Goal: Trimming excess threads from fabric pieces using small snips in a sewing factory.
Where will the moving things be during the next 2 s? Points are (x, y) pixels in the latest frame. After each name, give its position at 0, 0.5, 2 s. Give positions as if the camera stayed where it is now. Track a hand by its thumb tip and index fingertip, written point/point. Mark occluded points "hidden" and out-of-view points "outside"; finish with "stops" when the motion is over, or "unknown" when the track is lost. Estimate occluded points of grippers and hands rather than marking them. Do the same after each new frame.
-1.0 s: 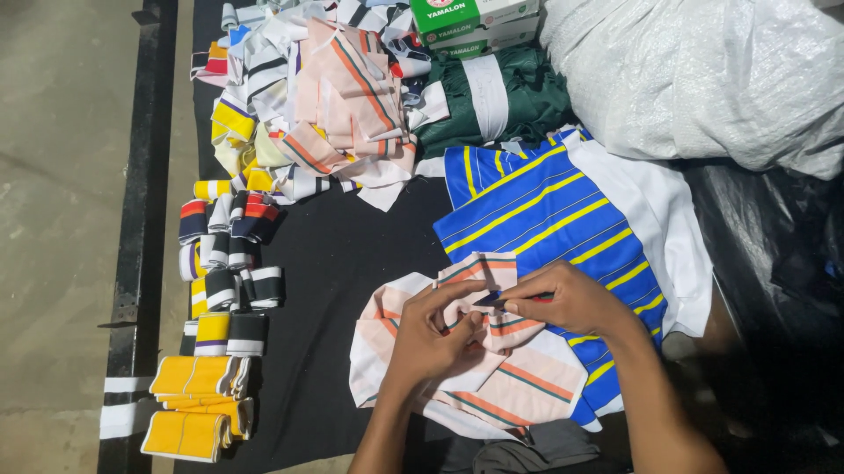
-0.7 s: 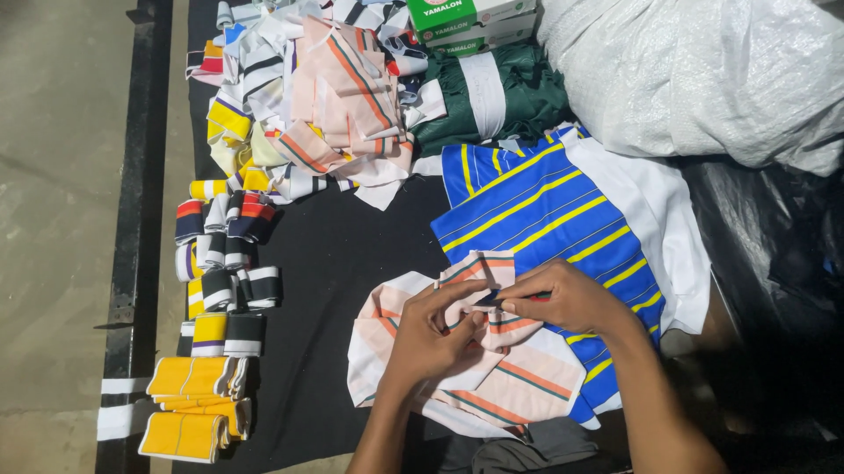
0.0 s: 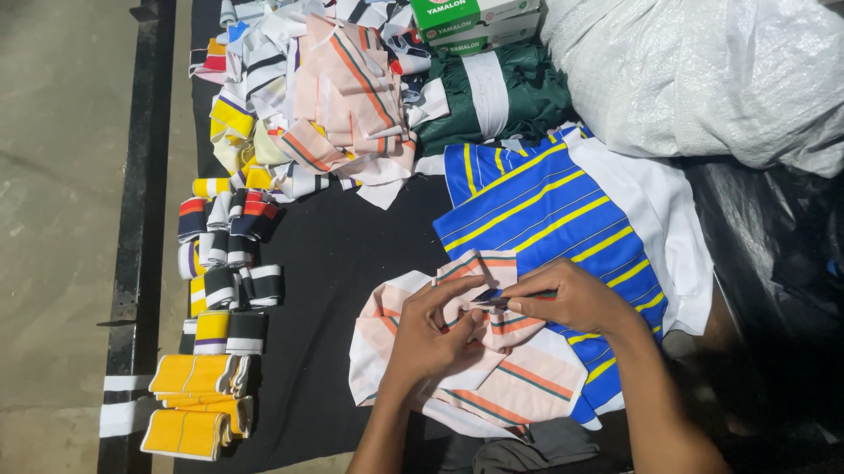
small thread snips with red handle: (512, 296) (523, 277) (532, 267)
left hand: (481, 313)/(486, 277) (488, 309)/(500, 286) (455, 301)/(472, 286)
right hand: (507, 302)/(492, 298) (514, 294)/(492, 280) (509, 281)/(502, 281)

